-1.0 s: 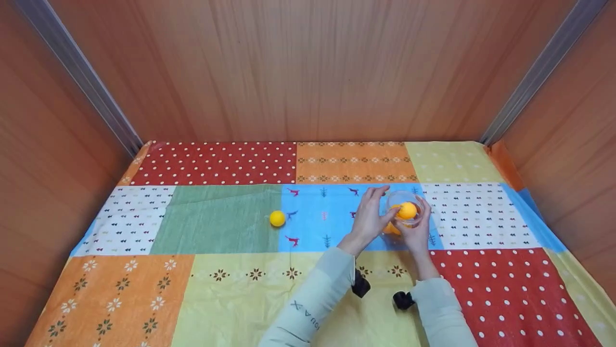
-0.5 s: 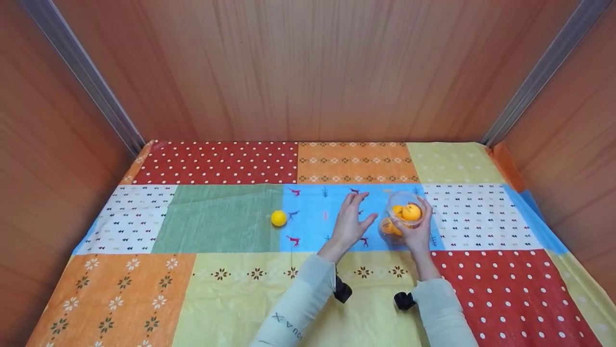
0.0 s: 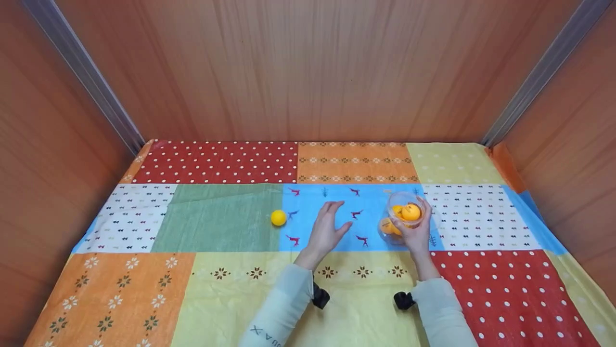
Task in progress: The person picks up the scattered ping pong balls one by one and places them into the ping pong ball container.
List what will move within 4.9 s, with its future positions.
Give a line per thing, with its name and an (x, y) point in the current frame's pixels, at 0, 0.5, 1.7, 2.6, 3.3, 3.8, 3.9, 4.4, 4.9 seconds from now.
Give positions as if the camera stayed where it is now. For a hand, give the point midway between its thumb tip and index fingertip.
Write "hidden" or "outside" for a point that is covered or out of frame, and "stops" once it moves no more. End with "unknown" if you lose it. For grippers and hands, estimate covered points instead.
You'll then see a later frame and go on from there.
yellow ping pong ball: (278, 218) (278, 218) (281, 219) (286, 214) (309, 206) (331, 202) (335, 201) (362, 199) (386, 199)
left hand: (344, 211) (312, 210) (283, 215) (287, 211) (311, 203) (334, 198) (339, 197) (367, 197) (391, 197)

